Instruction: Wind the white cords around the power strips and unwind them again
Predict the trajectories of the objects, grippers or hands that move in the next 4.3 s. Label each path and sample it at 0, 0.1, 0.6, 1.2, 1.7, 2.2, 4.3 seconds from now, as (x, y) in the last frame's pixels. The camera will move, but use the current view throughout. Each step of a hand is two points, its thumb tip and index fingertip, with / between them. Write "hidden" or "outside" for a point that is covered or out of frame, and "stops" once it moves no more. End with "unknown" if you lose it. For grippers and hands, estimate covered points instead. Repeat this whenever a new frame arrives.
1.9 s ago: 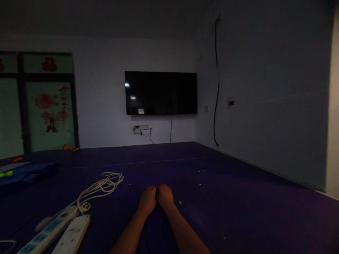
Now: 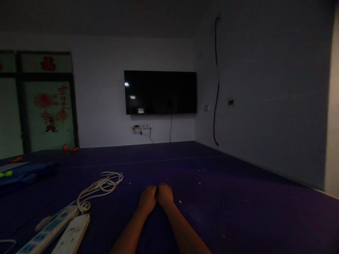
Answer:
white power strip with white cord: (72, 234) (72, 234) (72, 234) (72, 234) (72, 234) (72, 234) (89, 222)
left hand: (154, 195)/(159, 192) (154, 194)/(159, 192) (154, 194)/(158, 192) (154, 195)/(158, 192) (154, 195)/(158, 193) (153, 194)/(158, 191) (97, 175)/(96, 171)

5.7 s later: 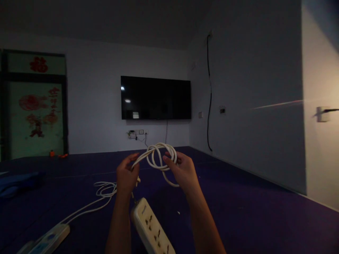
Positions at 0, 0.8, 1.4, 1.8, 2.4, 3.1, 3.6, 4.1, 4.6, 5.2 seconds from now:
white power strip with white cord: (153, 229) (143, 237) (144, 231) (149, 238) (156, 253) outside stops
left hand: (139, 163)/(138, 154) (143, 169)/(146, 156) (141, 171)/(146, 164) (141, 170)/(138, 169) (147, 167)/(142, 168) (149, 166)/(149, 168) stops
right hand: (165, 158)/(164, 155) (150, 167)/(148, 166) (148, 174)/(142, 170) (147, 173)/(153, 156) (151, 168)/(159, 147) (158, 166)/(161, 143) stops

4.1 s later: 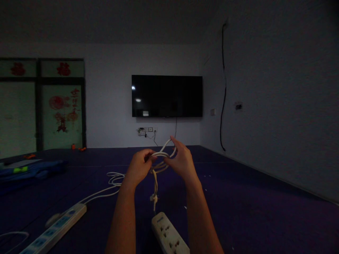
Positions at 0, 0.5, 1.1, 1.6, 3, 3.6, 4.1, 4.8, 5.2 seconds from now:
left hand: (157, 158)/(158, 158) (157, 157)/(158, 158) (157, 157)/(158, 158) (157, 157)/(159, 158) (156, 158)/(159, 158) (156, 158)/(159, 159) (156, 158)/(158, 160) (159, 158)/(161, 160) (161, 159)/(165, 157)
right hand: (166, 157)/(170, 135) (167, 157)/(170, 136) (165, 157)/(170, 137) (166, 158)/(169, 137) (165, 158)/(170, 140) (164, 159)/(170, 141) (164, 159)/(165, 145) (167, 159)/(164, 148) (166, 159)/(163, 153)

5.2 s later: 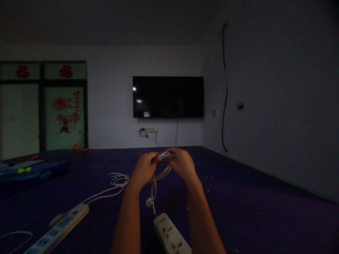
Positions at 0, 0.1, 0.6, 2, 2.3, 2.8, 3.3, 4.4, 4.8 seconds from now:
left hand: (162, 160)/(167, 158) (162, 160)/(167, 159) (156, 158)/(161, 161) (156, 156)/(160, 157) (155, 163)/(156, 158) (150, 164)/(151, 161) (148, 162)/(152, 164) (156, 156)/(157, 154) (159, 157)/(159, 154)
right hand: (168, 160)/(165, 154) (168, 160)/(165, 155) (165, 159)/(162, 153) (162, 160)/(160, 158) (162, 160)/(161, 159) (161, 158)/(161, 158) (160, 156)/(160, 162) (160, 168)/(158, 165) (160, 157)/(159, 158)

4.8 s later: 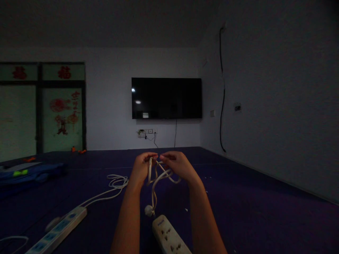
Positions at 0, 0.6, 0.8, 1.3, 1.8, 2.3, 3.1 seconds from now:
left hand: (158, 158)/(158, 155) (153, 152)/(152, 150) (150, 149)/(149, 147) (146, 146)/(144, 146) (149, 151)/(149, 154) (154, 161)/(152, 167) (142, 148)/(144, 152)
right hand: (160, 158)/(158, 159) (159, 157)/(159, 163) (159, 159)/(159, 163) (162, 164)/(161, 165) (181, 148)/(178, 152) (185, 147)/(181, 149) (175, 153)/(178, 151)

